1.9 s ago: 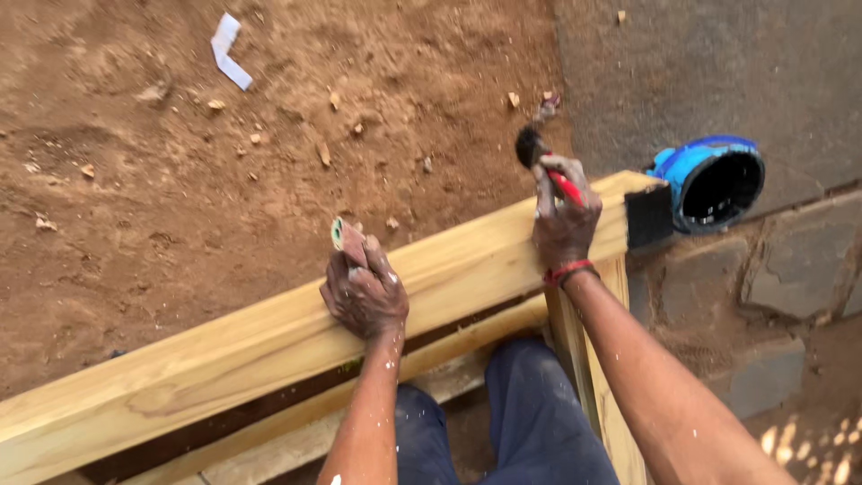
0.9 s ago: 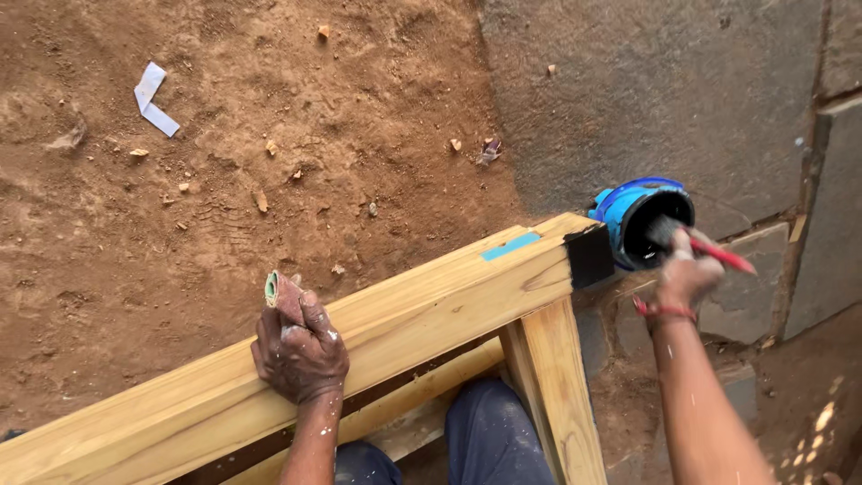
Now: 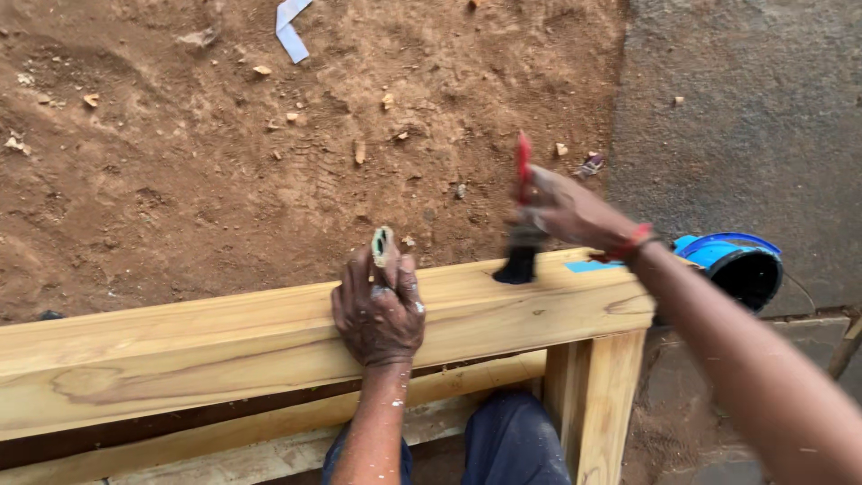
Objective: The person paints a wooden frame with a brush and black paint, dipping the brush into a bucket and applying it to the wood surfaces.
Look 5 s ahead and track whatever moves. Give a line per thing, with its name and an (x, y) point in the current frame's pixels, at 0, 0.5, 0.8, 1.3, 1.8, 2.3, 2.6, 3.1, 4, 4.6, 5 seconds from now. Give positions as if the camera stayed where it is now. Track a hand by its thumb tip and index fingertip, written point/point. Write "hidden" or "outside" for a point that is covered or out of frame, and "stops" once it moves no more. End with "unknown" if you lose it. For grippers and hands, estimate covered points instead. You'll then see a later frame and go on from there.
red-handled paintbrush: (523, 213) (472, 207) (550, 222) (534, 213) (612, 201) (570, 226) (661, 202) (591, 241) (628, 208) (678, 216) (662, 219)
folded sandpaper: (384, 252) (388, 258) (392, 262) (391, 249) (403, 256) (409, 261) (402, 263) (397, 258) stops
left hand: (408, 256)/(386, 236) (409, 257)/(383, 240) (410, 264)/(384, 244) (411, 255)/(384, 238) (415, 263)/(389, 228) (422, 266)/(396, 228) (415, 264)/(388, 226) stops
right hand: (519, 209)/(518, 186) (489, 225)/(481, 201) (534, 211)/(537, 219) (523, 212)/(522, 199) (594, 212)/(597, 195) (571, 225)/(578, 209) (622, 211)/(640, 195) (600, 235)/(606, 224) (619, 221)/(624, 214) (667, 206)/(671, 213) (669, 212)/(675, 205)

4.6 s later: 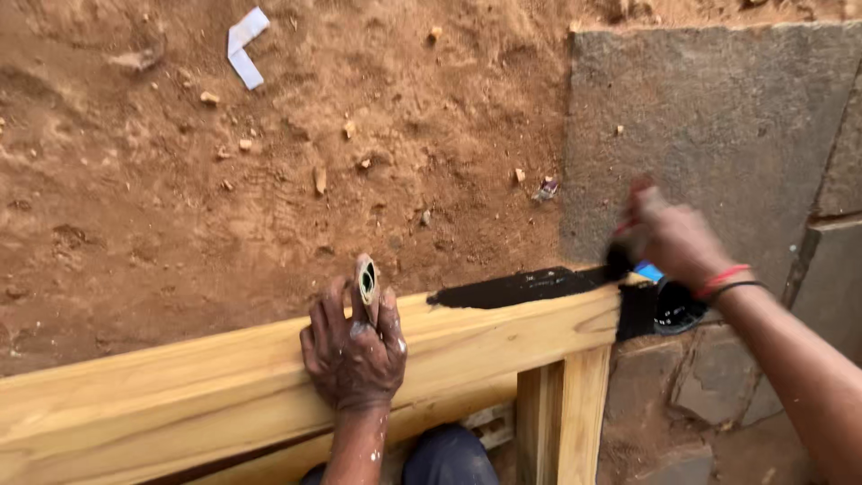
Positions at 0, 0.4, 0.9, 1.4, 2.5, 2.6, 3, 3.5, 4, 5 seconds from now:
red-handled paintbrush: (629, 229) (615, 232) (632, 230) (649, 224) (559, 241) (483, 262) (581, 240) (621, 229) (645, 213) (147, 292)
folded sandpaper: (366, 288) (367, 283) (363, 289) (367, 288) (365, 291) (362, 293) (363, 288) (362, 290) (361, 290) outside
left hand: (386, 292)/(359, 278) (386, 289)/(357, 265) (385, 286)/(355, 274) (388, 291)/(357, 277) (387, 295)/(353, 258) (386, 295)/(352, 256) (387, 290)/(354, 259) (384, 291)/(352, 256) (381, 299)/(350, 277) (4, 347)/outside
right hand: (619, 220)/(623, 226) (621, 225)/(625, 219) (645, 247)/(640, 229) (636, 231)/(643, 215) (555, 253)/(549, 243) (495, 265)/(501, 260) (580, 254)/(581, 251) (607, 242)/(601, 219) (640, 226)/(633, 208) (147, 312)/(159, 297)

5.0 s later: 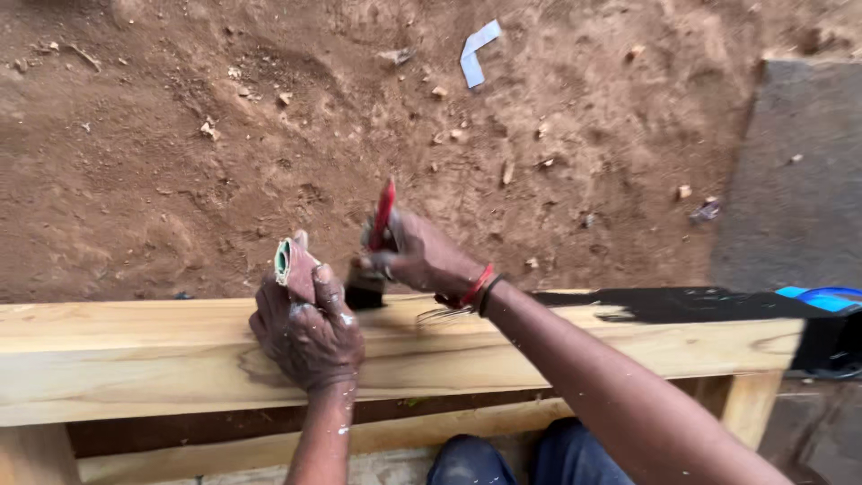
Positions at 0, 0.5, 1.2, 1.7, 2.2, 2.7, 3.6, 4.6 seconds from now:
red-handled paintbrush: (376, 244) (565, 276) (584, 276) (607, 260) (698, 251) (516, 263) (504, 252) (464, 249)
left hand: (325, 258)/(297, 230) (329, 263)/(302, 234) (332, 262)/(305, 246) (333, 259)/(305, 235) (338, 258)/(307, 237) (336, 259)/(306, 235) (331, 255)/(302, 230) (330, 264)/(299, 238)
right hand: (374, 260)/(382, 250) (553, 284)/(568, 273) (595, 280)/(593, 277) (602, 266)/(608, 264) (679, 261)/(685, 262) (517, 269)/(523, 264) (498, 256)/(503, 246) (471, 256)/(476, 252)

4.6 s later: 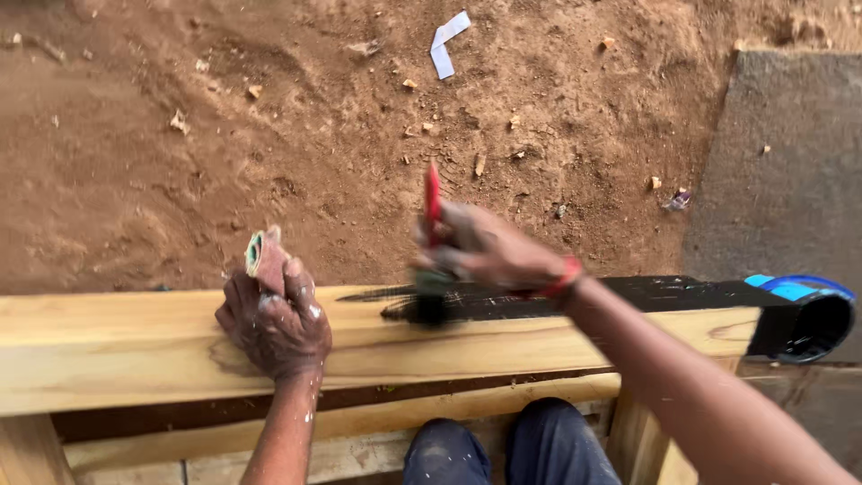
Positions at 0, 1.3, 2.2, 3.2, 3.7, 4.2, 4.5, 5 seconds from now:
red-handled paintbrush: (431, 245) (366, 240) (712, 266) (760, 375) (828, 335) (700, 169) (377, 111) (244, 145)
blue bucket of black paint: (805, 318) (805, 318) (805, 318) (796, 319) (843, 277) (668, 62) (304, 38) (138, 89)
folded sandpaper: (265, 260) (259, 262) (261, 263) (233, 252) (207, 262) (114, 264) (115, 260) (123, 252)
left hand: (297, 262)/(267, 236) (292, 263)/(265, 239) (286, 264)/(269, 248) (245, 269)/(221, 252) (258, 265)/(208, 232) (149, 265)/(118, 247) (146, 260)/(137, 259) (128, 263)/(151, 261)
right hand: (437, 252)/(443, 248) (377, 249)/(377, 215) (688, 262)/(694, 250) (773, 336)/(771, 341) (842, 327)/(838, 326) (725, 117)/(705, 121) (361, 62)/(366, 78) (199, 92)/(212, 105)

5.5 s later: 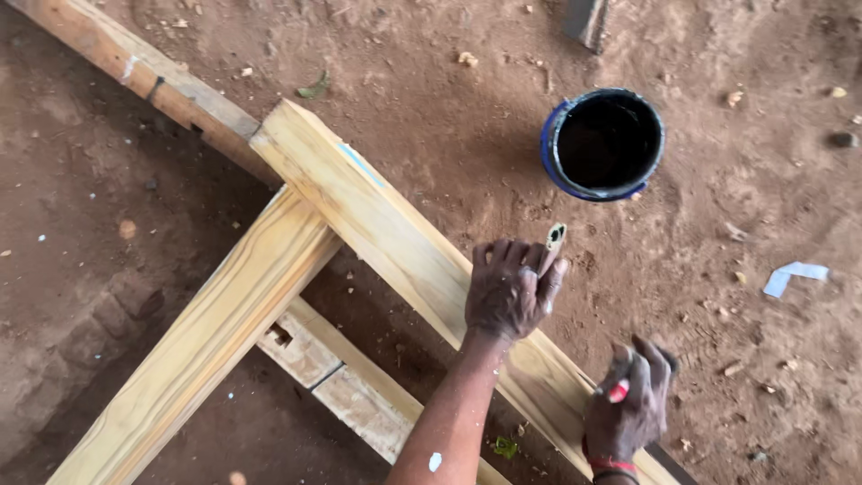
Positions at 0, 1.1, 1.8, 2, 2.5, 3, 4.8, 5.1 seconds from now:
red-handled paintbrush: (637, 379) (625, 357) (634, 356) (634, 355) (639, 358) (652, 362) (632, 348) (459, 188)
folded sandpaper: (552, 247) (413, 161) (420, 168) (423, 166) (419, 167) (420, 170) (414, 164) (409, 158)
left hand: (564, 262)/(543, 255) (426, 185)/(414, 183) (431, 189)/(416, 188) (432, 186)/(416, 187) (429, 183)/(414, 187) (428, 182)/(417, 183) (425, 181)/(425, 154) (422, 174)/(423, 143)
right hand: (625, 343)/(621, 343) (618, 341)/(614, 342) (629, 340)/(632, 337) (627, 341)/(628, 342) (621, 354)/(631, 356) (656, 351)/(655, 352) (628, 332)/(631, 349) (468, 202)/(477, 200)

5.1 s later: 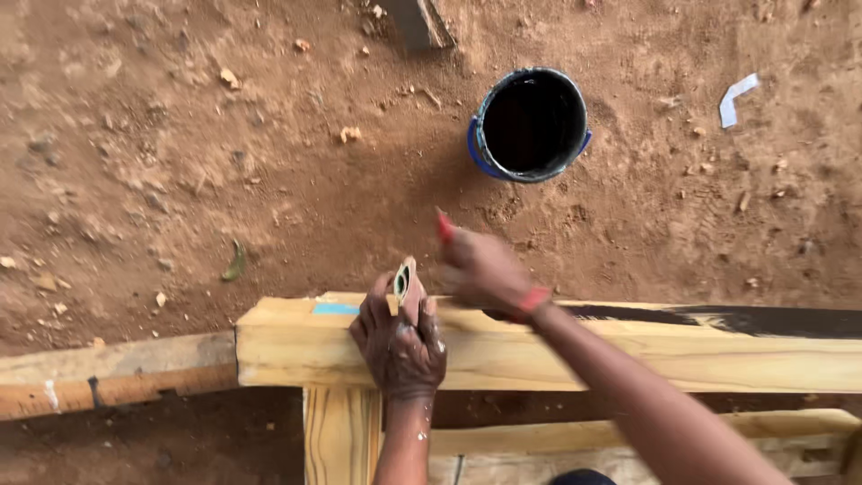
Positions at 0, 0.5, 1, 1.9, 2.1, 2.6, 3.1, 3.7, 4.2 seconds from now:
red-handled paintbrush: (448, 253) (542, 273) (756, 272) (574, 270) (735, 279) (618, 274) (529, 264) (518, 269) (662, 272)
right hand: (467, 260)/(471, 250) (536, 267)/(535, 247) (713, 273)/(732, 272) (596, 266)/(590, 266) (753, 248)/(732, 246) (640, 242)/(621, 249) (521, 266)/(528, 270) (525, 288)/(529, 279) (673, 280)/(654, 259)

